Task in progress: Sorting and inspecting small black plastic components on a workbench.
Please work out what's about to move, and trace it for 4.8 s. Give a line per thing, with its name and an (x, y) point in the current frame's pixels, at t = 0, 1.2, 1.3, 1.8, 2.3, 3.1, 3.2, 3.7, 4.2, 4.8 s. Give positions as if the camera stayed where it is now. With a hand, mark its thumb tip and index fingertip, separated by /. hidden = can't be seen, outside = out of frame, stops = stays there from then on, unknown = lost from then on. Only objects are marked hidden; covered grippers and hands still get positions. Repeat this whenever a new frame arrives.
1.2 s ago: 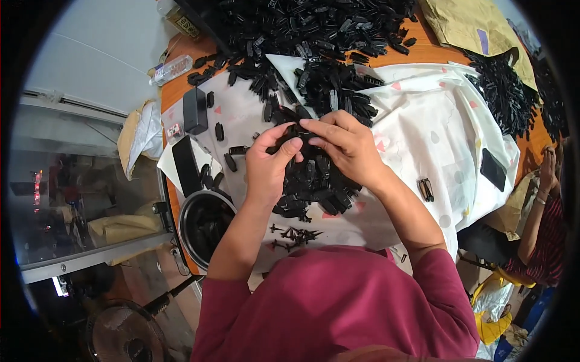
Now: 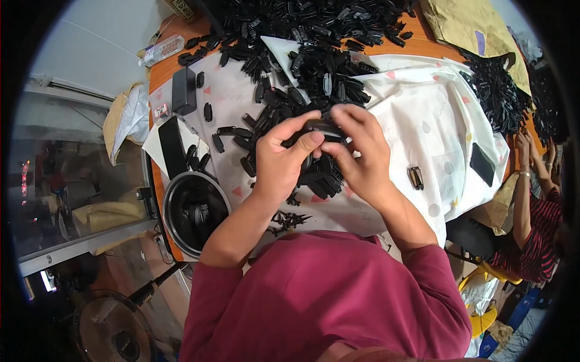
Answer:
black plastic component: (321, 129) (308, 105) (298, 104) (253, 134) (247, 145) (259, 148) (259, 147) (272, 143) (266, 153) (264, 156)
left hand: (319, 137)/(318, 115) (312, 109)/(304, 96) (304, 111)/(298, 98) (260, 134)/(258, 121) (255, 150)/(250, 133) (259, 154)/(258, 140) (261, 154)/(259, 140) (275, 151)/(274, 136) (270, 161)/(267, 145) (268, 165)/(265, 148)
right hand: (330, 144)/(331, 117) (374, 130)/(375, 120) (378, 132)/(380, 123) (358, 147)/(354, 139) (354, 161)/(347, 142) (372, 90)/(372, 66) (360, 88)/(357, 67) (318, 77)/(322, 60) (370, 58)/(374, 55) (368, 54)/(372, 49)

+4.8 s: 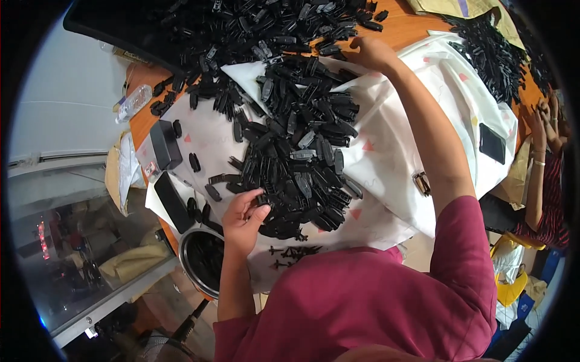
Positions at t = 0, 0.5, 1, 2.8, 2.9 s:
small bunch of black plastic components: (332, 50) (327, 28) hidden hidden hidden
left hand: (267, 208)/(260, 191) (269, 212)/(264, 195) (272, 210)/(267, 194) (251, 111)/(247, 101) (253, 121)/(251, 110)
right hand: (346, 51)/(349, 43) (331, 42)/(331, 31) (369, 56)/(371, 52) (343, 112)/(337, 92) (344, 111)/(338, 92)

